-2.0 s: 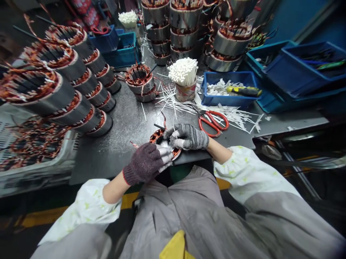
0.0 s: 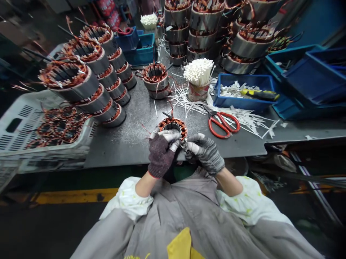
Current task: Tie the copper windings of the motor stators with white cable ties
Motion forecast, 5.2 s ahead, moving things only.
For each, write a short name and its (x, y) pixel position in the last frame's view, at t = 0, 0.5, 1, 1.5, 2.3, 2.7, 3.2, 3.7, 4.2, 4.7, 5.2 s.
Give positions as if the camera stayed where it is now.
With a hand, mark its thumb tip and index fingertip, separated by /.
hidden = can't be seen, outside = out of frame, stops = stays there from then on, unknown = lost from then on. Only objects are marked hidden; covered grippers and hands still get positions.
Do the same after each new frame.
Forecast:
copper-wound motor stator: (172, 134) (173, 133) (172, 133) (172, 132) (167, 134) (168, 133) (166, 128) stops
white cable tie: (182, 144) (182, 144) (180, 140) (181, 139) (155, 113) (158, 110) (161, 106) (164, 102) (164, 100) (166, 103) (164, 99)
white cable tie: hidden hidden hidden hidden hidden hidden (223, 73) (189, 132) (182, 152) (184, 151) (177, 146)
left hand: (178, 141)/(178, 137) (177, 144)/(179, 139) (178, 146)/(180, 140) (180, 144)/(178, 140) (162, 146)/(169, 143) (169, 147)/(173, 143) (170, 142)/(172, 138) (171, 143)/(174, 137) (172, 143)/(173, 137) (172, 143)/(173, 137) (171, 141)/(171, 135)
right hand: (185, 144)/(187, 144) (185, 142)/(185, 143) (180, 144)/(182, 146) (183, 145)/(178, 141) (174, 137)/(172, 138) (202, 97)/(200, 98) (231, 59)/(229, 67) (207, 151)/(203, 151) (198, 169)/(194, 169) (199, 169)/(194, 168) (186, 154)/(180, 154)

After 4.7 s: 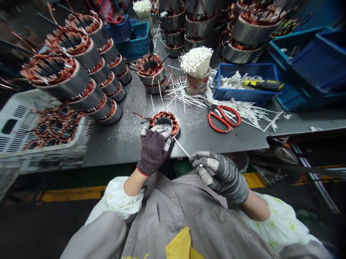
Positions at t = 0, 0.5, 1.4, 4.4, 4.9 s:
red-handled scissors: (220, 116) (220, 116) (220, 116) hidden (211, 133)
white cable tie: (161, 97) (159, 93) (160, 94) hidden (152, 103)
white cable tie: (182, 147) (175, 142) (176, 137) hidden (162, 117)
right hand: (198, 165)/(192, 164) (184, 151)/(178, 151) (178, 136)/(178, 137) unknown

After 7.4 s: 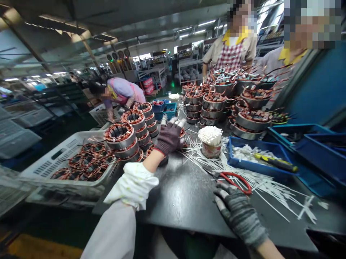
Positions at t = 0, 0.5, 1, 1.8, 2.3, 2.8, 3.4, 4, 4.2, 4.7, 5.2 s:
copper-wound motor stator: (177, 135) (171, 158) (184, 190) (187, 191) (186, 191) (182, 190) (182, 184) stops
white cable tie: hidden hidden hidden hidden hidden hidden hidden hidden (216, 173) (196, 207) (192, 201)
left hand: (182, 139)/(180, 128) (187, 154)/(175, 153) unknown
right hand: (219, 197)/(214, 191) (219, 195)/(215, 190) (214, 207)/(208, 197) (199, 194)/(191, 192) (227, 177)/(230, 192) (180, 208)/(179, 196) (197, 187)/(193, 185) (225, 141)/(230, 142) (228, 173)/(224, 170) (209, 230)/(200, 230) (194, 200)/(194, 200)

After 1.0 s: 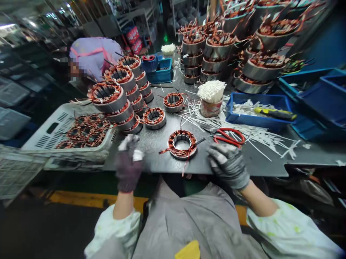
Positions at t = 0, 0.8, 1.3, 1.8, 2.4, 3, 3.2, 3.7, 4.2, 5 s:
white cable tie: hidden hidden hidden hidden hidden hidden (216, 123) (193, 155) (190, 151) (190, 148)
right hand: (209, 155)/(204, 148) (196, 145)/(189, 145) (224, 129)/(225, 141) (178, 157)/(177, 149) (195, 139)/(191, 138) (228, 89)/(233, 92) (228, 120)/(224, 119) (204, 169)/(196, 170) (192, 150)/(192, 150) (192, 151)/(189, 149)

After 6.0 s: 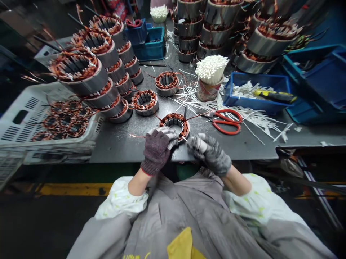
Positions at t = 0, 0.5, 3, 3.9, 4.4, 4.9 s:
copper-wound motor stator: (174, 128) (185, 135) (178, 126) stops
white cable tie: (185, 140) (199, 122) hidden hidden hidden hidden
white cable tie: hidden hidden hidden (243, 81) (191, 148) (188, 136)
left hand: (177, 142)/(177, 138) (178, 152)/(181, 144) (178, 138)/(180, 134) (179, 140)/(183, 134) (179, 139)/(180, 135) (181, 135)/(183, 132)
right hand: (192, 139)/(188, 146) (196, 145)/(188, 138) unknown

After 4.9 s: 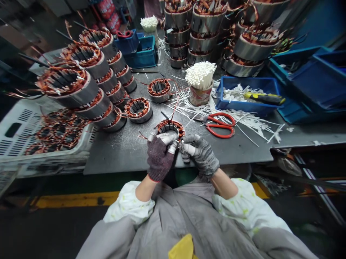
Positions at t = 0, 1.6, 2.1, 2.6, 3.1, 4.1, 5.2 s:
white cable tie: (181, 143) (171, 125) (192, 133) (194, 130) (192, 129) hidden hidden
left hand: (175, 143)/(176, 140) (174, 149)/(175, 140) (166, 146)/(169, 147) (174, 165)/(173, 149) (160, 145)/(163, 146) (170, 152)/(176, 145) (173, 147)/(176, 139)
right hand: (182, 146)/(183, 144) (177, 108)/(174, 113) (174, 143)/(175, 145) (176, 143)/(176, 144) (172, 142)/(178, 146) (198, 110)/(197, 108) (206, 158)/(202, 153)

